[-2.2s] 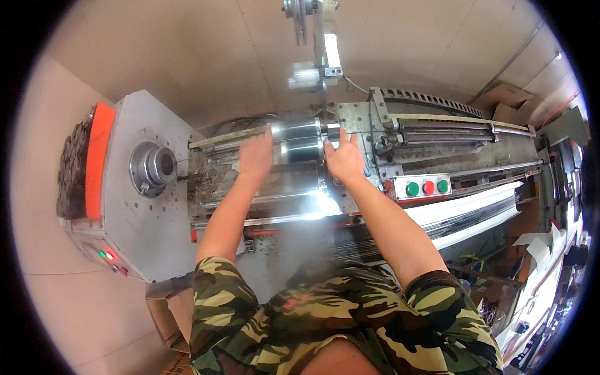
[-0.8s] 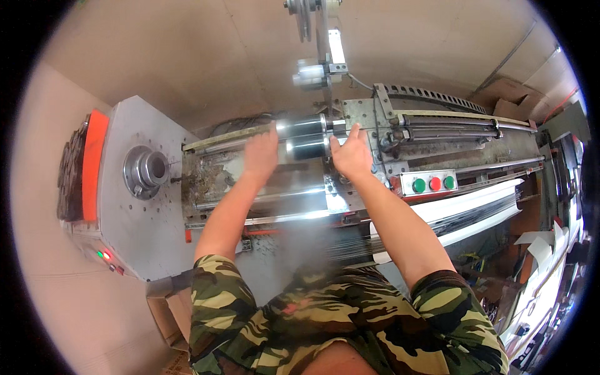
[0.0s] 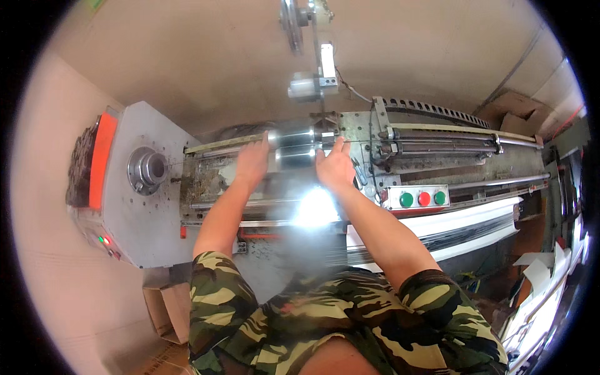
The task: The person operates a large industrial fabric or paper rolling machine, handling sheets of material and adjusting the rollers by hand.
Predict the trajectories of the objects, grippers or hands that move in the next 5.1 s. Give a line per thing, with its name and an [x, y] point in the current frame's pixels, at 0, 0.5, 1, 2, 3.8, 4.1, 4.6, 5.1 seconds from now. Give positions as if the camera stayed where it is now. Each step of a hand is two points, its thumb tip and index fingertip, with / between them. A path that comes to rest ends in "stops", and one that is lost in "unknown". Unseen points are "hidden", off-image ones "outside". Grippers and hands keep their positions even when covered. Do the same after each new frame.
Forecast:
long thin dark rod: [302, 145] [300, 147] [302, 147] [304, 148] [317, 147] [318, 146] [314, 147] hidden
left hand: [261, 154]/[264, 132] [262, 154]/[266, 133] [261, 155]/[265, 133] [270, 156]/[272, 135] [286, 153]/[288, 134] [287, 153]/[289, 135] [287, 153]/[288, 134] [258, 153]/[258, 149]
right hand: [319, 152]/[344, 138] [321, 152]/[343, 139] [320, 153]/[342, 140] [326, 152]/[346, 140] [340, 149]/[355, 139] unknown

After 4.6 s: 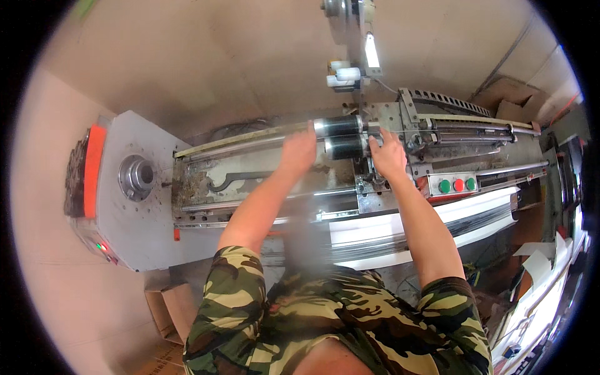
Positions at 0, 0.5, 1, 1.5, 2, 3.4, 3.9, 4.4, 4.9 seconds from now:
long thin dark rod: [341, 136] hidden hidden hidden [332, 139] [327, 139] [331, 138] [333, 138] [335, 137]
left hand: [308, 144]/[309, 122] [277, 144]/[277, 139] [270, 142]/[274, 130] [270, 142]/[275, 129] [288, 144]/[290, 120] [293, 145]/[292, 123] [292, 147]/[293, 123] [298, 146]/[298, 123] [301, 145]/[301, 122]
right hand: [372, 139]/[384, 128] [340, 144]/[352, 137] [339, 151]/[349, 135] [339, 152]/[346, 138] [361, 143]/[365, 133] [361, 146]/[359, 132] [362, 145]/[360, 134] [366, 143]/[364, 133] [368, 143]/[365, 133]

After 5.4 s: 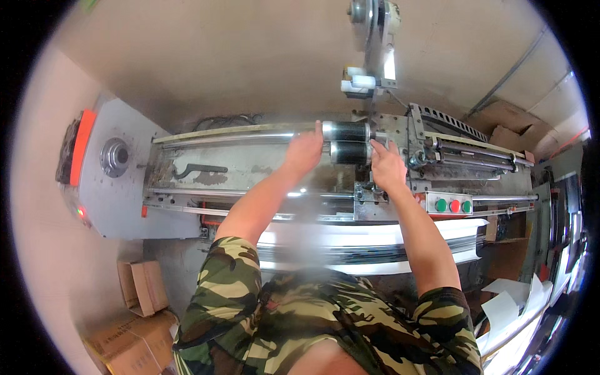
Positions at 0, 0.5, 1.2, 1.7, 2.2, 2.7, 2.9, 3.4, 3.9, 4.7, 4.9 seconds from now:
long thin dark rod: [347, 142] [346, 142] [357, 143] [352, 144] [321, 144] [264, 195] [263, 201] [265, 212] [268, 215] [280, 232] [296, 241]
left hand: [315, 144]/[316, 122] [311, 144]/[314, 121] [322, 144]/[326, 123] [332, 143]/[334, 124] [229, 157]/[230, 150] [158, 192]/[159, 188] [159, 200]/[161, 196] [161, 206]/[163, 201] [167, 208]/[168, 202] [175, 216]/[171, 211] [207, 230]/[204, 225]
right hand: [376, 152]/[374, 141] [375, 156]/[371, 141] [391, 152]/[395, 145] [356, 165]/[357, 149] [400, 158]/[392, 145] [340, 214]/[337, 203] [326, 218]/[325, 209] [325, 224]/[322, 214] [327, 228]/[328, 221] [338, 241]/[339, 232] [328, 249]/[329, 244]

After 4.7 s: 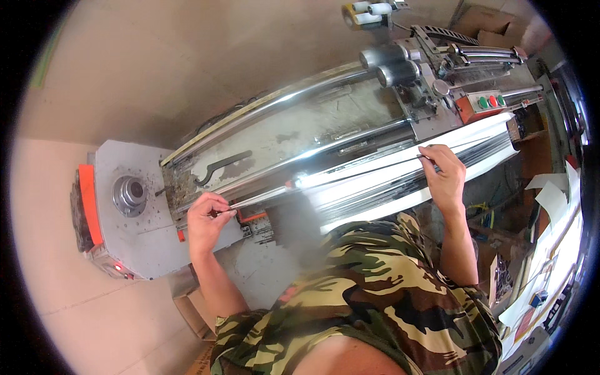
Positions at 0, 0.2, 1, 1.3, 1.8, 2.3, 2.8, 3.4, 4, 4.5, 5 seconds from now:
long thin dark rod: [370, 171] [379, 180] [451, 177] [498, 159] [524, 139] [539, 126] [548, 117] hidden [580, 185] stops
left hand: [233, 212]/[227, 208] [275, 213]/[269, 209] [405, 191]/[400, 186] [474, 185]/[469, 184] [523, 145]/[523, 142] [531, 140]/[531, 137] [528, 127]/[526, 125] [528, 117]/[525, 113] [520, 115]/[515, 114] [520, 114]/[516, 114] [524, 118]/[520, 118]
right hand: [426, 158]/[425, 147] [412, 175]/[411, 170] [466, 179]/[465, 179] [511, 161]/[509, 162] [546, 153]/[544, 154] [554, 138]/[551, 139] [562, 121]/[560, 119] unknown

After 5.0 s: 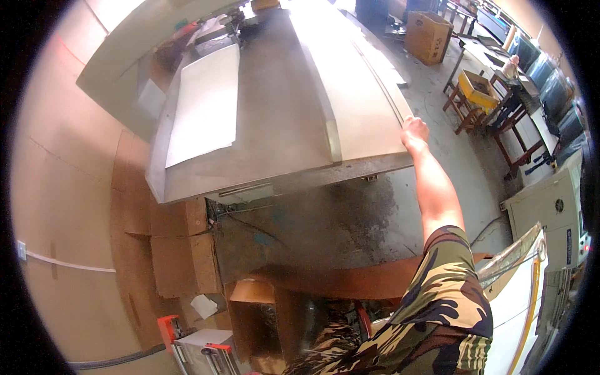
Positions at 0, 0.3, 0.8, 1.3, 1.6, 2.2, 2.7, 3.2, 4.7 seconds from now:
long thin dark rod: [401, 126] [418, 137] [365, 188] hidden hidden outside hidden hidden hidden
left hand: [263, 374]/outside [269, 372]/[269, 373] [252, 372]/[250, 371] unknown
right hand: [409, 124]/[408, 126] [422, 140]/[422, 138] [385, 184]/[377, 156] outside unknown

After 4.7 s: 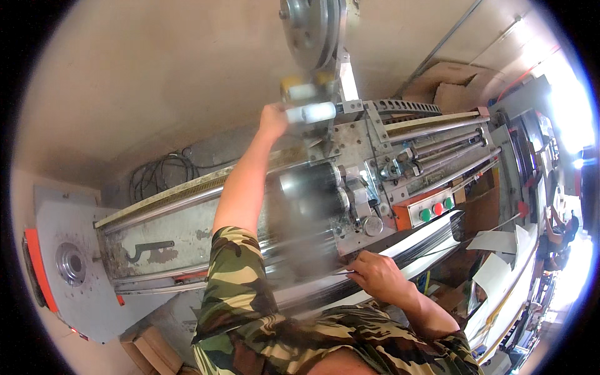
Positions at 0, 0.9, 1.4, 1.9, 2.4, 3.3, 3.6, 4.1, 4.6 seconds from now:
long thin dark rod: [349, 272] [377, 236] [352, 182] [346, 177] [356, 167] [335, 175] [336, 177] [327, 168] [335, 172]
left hand: [291, 113]/[291, 113] [286, 202]/[281, 210] [323, 179]/[320, 187] [313, 192]/[307, 192] [312, 184]/[308, 182] [311, 200]/[310, 183] [316, 198]/[316, 184] [310, 199]/[311, 181] [303, 196]/[306, 180]
right hand: [351, 276]/[351, 270] [389, 236]/[389, 231] [362, 181]/[361, 178] [356, 178]/[354, 173] [374, 164]/[371, 161] [345, 177]/[344, 170] [343, 175]/[343, 172] [336, 174]/[334, 169] [439, 206]/[448, 194]

